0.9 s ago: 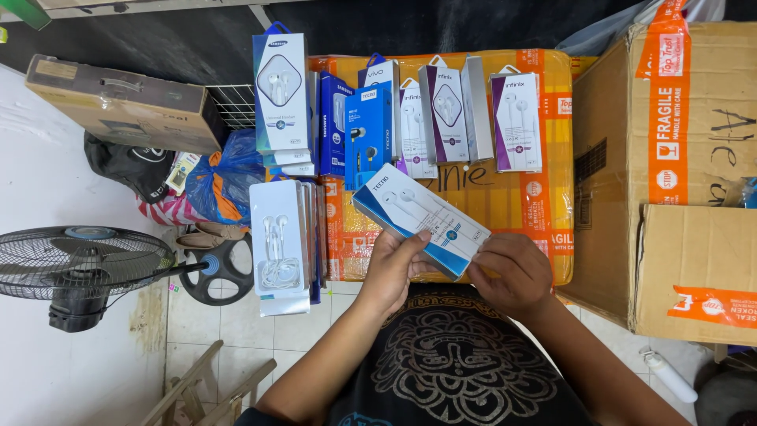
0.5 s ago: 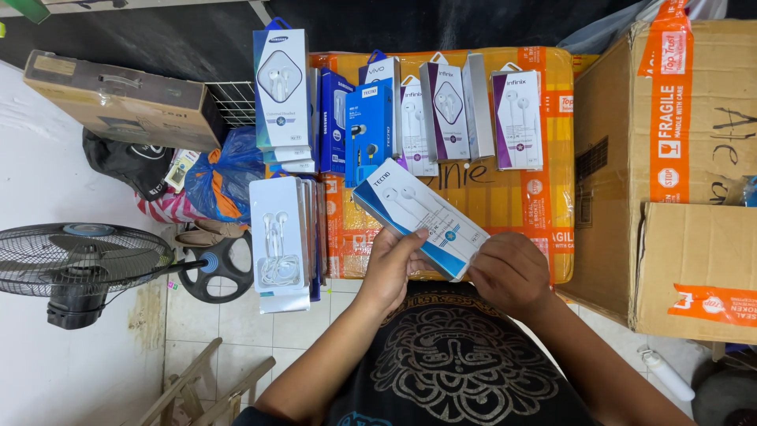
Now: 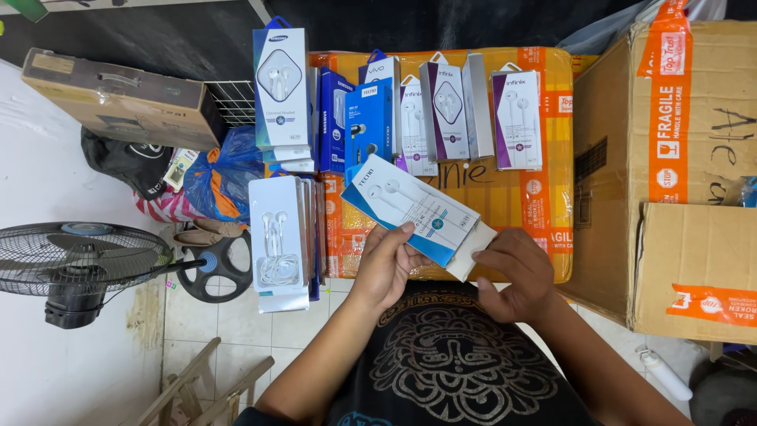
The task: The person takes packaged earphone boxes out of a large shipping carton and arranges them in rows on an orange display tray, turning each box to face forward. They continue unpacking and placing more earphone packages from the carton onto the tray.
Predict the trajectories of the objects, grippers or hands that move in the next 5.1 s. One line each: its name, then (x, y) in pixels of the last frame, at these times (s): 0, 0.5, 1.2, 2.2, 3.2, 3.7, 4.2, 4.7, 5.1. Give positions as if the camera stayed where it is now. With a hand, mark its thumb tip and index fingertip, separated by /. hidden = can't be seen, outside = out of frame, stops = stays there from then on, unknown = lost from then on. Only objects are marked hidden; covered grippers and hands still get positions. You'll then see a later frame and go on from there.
white and blue Tecno earphone box: (412, 212) (422, 213) (418, 204) (402, 203) (390, 195) (372, 187) (451, 226) (439, 223) (446, 221)
white insert tray with black earphones: hidden hidden hidden (480, 247) (479, 255) (514, 252) (481, 209) (459, 210) (457, 216)
left hand: (407, 226)/(419, 219) (425, 236)/(436, 225) (425, 232)/(420, 220) (406, 222)/(410, 205) (395, 216)/(398, 200) (379, 203)/(374, 191) (460, 247)/(454, 221) (441, 239)/(442, 212) (434, 241)/(437, 200)
right hand: (480, 268)/(481, 255) (476, 263)/(471, 247) (486, 241)/(486, 244) (486, 263)/(483, 247) (502, 238)/(494, 218) (552, 255)/(540, 238) (517, 222)/(517, 209) (487, 228)/(493, 225) (493, 235)/(489, 229)

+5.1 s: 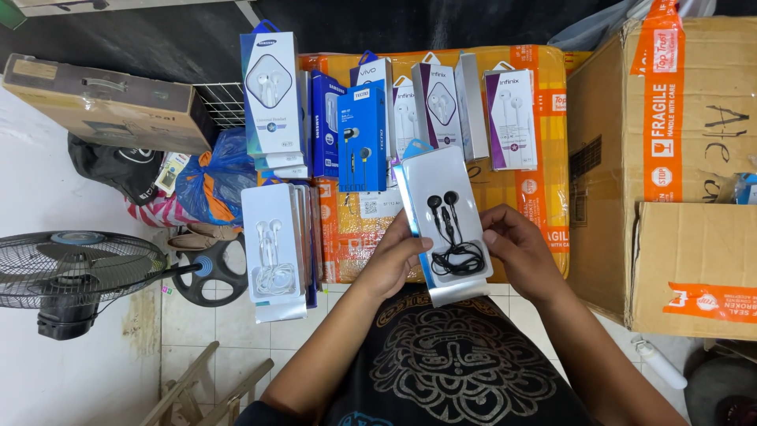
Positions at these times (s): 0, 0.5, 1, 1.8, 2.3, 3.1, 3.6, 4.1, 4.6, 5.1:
white and blue Tecno earphone box: (438, 221) (443, 228) (453, 223) (445, 221) (450, 221) (451, 222) (449, 222) (456, 221) (450, 208) (440, 202)
white and purple Infinix earphone box: (511, 120) (511, 120) (511, 120) (511, 120) (511, 120) (511, 120) (511, 120) (511, 120) (514, 120) (538, 138)
left hand: (426, 242)/(428, 200) (425, 253)/(429, 201) (430, 267)/(423, 201) (430, 254)/(409, 197) (434, 261)/(415, 196) (458, 269)/(416, 196) (456, 267)/(416, 196) (443, 247)/(423, 199) (440, 237)/(419, 190) (428, 236)/(408, 185)
right hand: (486, 234)/(482, 228) (475, 244)/(470, 213) (481, 238)/(472, 214) (467, 248)/(477, 199) (452, 267)/(480, 193) (457, 258)/(477, 195) (469, 253)/(475, 196) (480, 245)/(485, 196) (489, 178)/(515, 155) (504, 194)/(533, 185)

